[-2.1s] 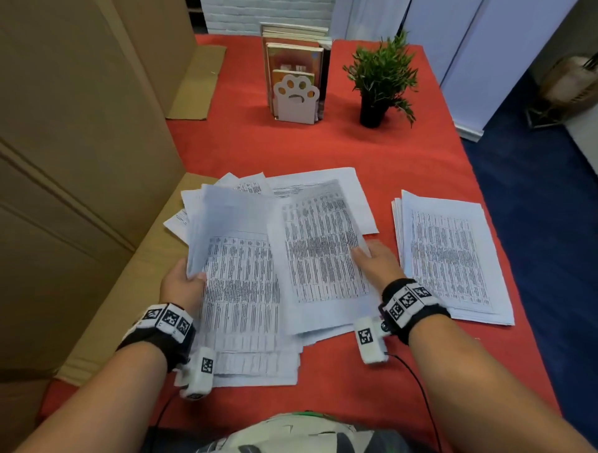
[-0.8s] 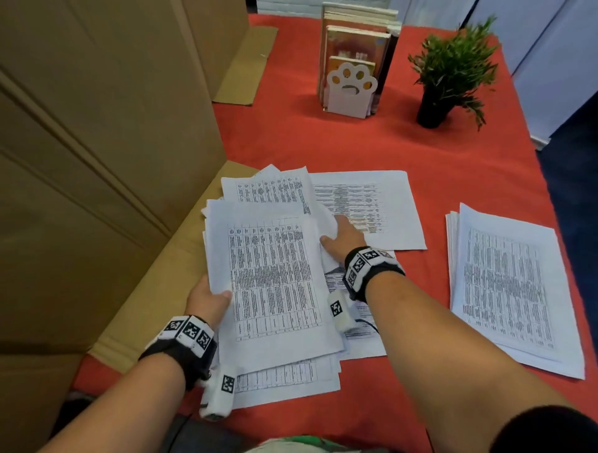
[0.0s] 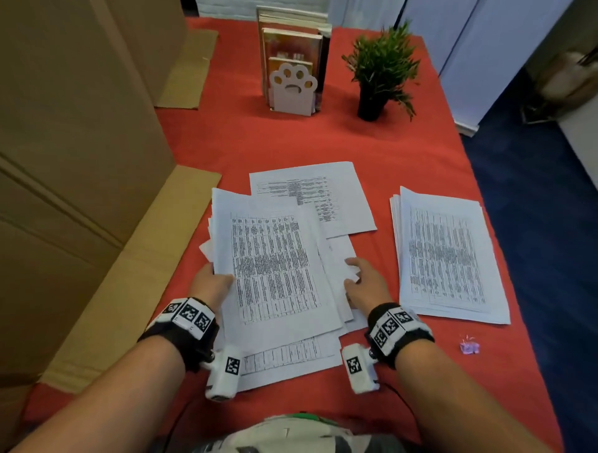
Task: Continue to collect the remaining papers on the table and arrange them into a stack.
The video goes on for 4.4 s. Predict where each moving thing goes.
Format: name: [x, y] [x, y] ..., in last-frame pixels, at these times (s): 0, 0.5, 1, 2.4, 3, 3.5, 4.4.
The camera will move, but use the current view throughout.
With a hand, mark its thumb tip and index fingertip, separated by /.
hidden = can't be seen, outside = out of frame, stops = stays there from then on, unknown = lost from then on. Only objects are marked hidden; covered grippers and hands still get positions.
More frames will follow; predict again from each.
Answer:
stack of printed papers: [276, 276] [269, 277] [249, 279] [274, 286] [248, 287] [247, 288] [278, 289]
printed paper sheet: [316, 196] [316, 196] [334, 197] hidden hidden hidden hidden
left hand: [230, 281]/[231, 270] [234, 284]/[220, 272] [208, 285]/[204, 287] [239, 284]/[214, 275] [199, 297]/[195, 277] [201, 298]/[195, 273] [234, 263]/[230, 264]
right hand: [350, 281]/[345, 263] [345, 287]/[331, 281] [338, 251]/[332, 227] [351, 265]/[347, 264] [319, 265]/[313, 242] [305, 292]/[306, 280] [357, 273]/[347, 266]

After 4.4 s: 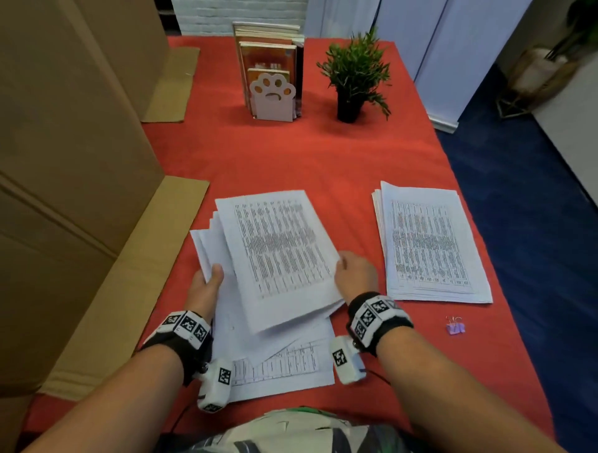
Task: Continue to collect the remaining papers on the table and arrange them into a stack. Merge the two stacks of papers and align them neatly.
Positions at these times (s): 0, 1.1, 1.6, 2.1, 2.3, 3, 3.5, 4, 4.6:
stack of printed papers: [269, 285] [295, 231] [297, 237] [286, 229] [300, 220] [353, 265] [344, 252] [351, 275] [360, 233]
stack of printed papers: [431, 243] [431, 243] [431, 243] [431, 243] [431, 243] [425, 244] [418, 236] hidden hidden
left hand: [224, 262]/[222, 265] [259, 248]/[236, 204] [222, 171]/[215, 166] [249, 254]/[237, 231] [260, 240]/[251, 224] [309, 274]/[309, 261] [305, 268]/[302, 251] [309, 277]/[306, 265] [310, 261]/[309, 235]
right hand: [343, 264]/[334, 258] [336, 248]/[343, 212] [334, 251]/[338, 225] [324, 237]/[324, 233] [342, 223]/[348, 219] [482, 278]/[488, 272] [458, 263]/[451, 258] [418, 280]/[414, 275] [411, 272]/[406, 251]

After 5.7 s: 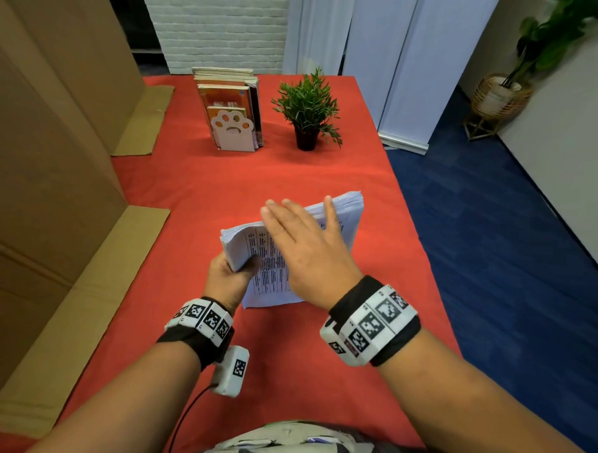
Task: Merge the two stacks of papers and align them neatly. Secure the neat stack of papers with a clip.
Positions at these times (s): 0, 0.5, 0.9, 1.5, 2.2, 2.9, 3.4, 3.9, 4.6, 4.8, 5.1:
stack of printed papers: [276, 257] [294, 257] [292, 260] [289, 260] [301, 280] [288, 334] [287, 335] [307, 339] [310, 330] [313, 332] [302, 339]
purple binder clip: hidden hidden hidden hidden hidden [391, 335] [364, 306] [328, 252] [333, 248] [324, 248] [292, 232]
left hand: [258, 259]/[256, 246] [260, 256]/[258, 247] [263, 264]/[256, 247] [260, 270]/[258, 259] [260, 271]/[263, 262] [252, 323]/[243, 313] [254, 325]/[247, 316] [272, 320]/[272, 319] [272, 308]/[272, 310] [272, 313]/[268, 317] [266, 315]/[282, 316]
right hand: [299, 255]/[271, 211] [343, 239]/[346, 227] [347, 235]/[342, 205] [348, 236]/[349, 203] [345, 259]/[345, 257] [394, 333]/[391, 324] [366, 303]/[370, 310] [329, 249]/[326, 251] [332, 275]/[331, 279] [329, 290]/[316, 281] [327, 272]/[319, 245]

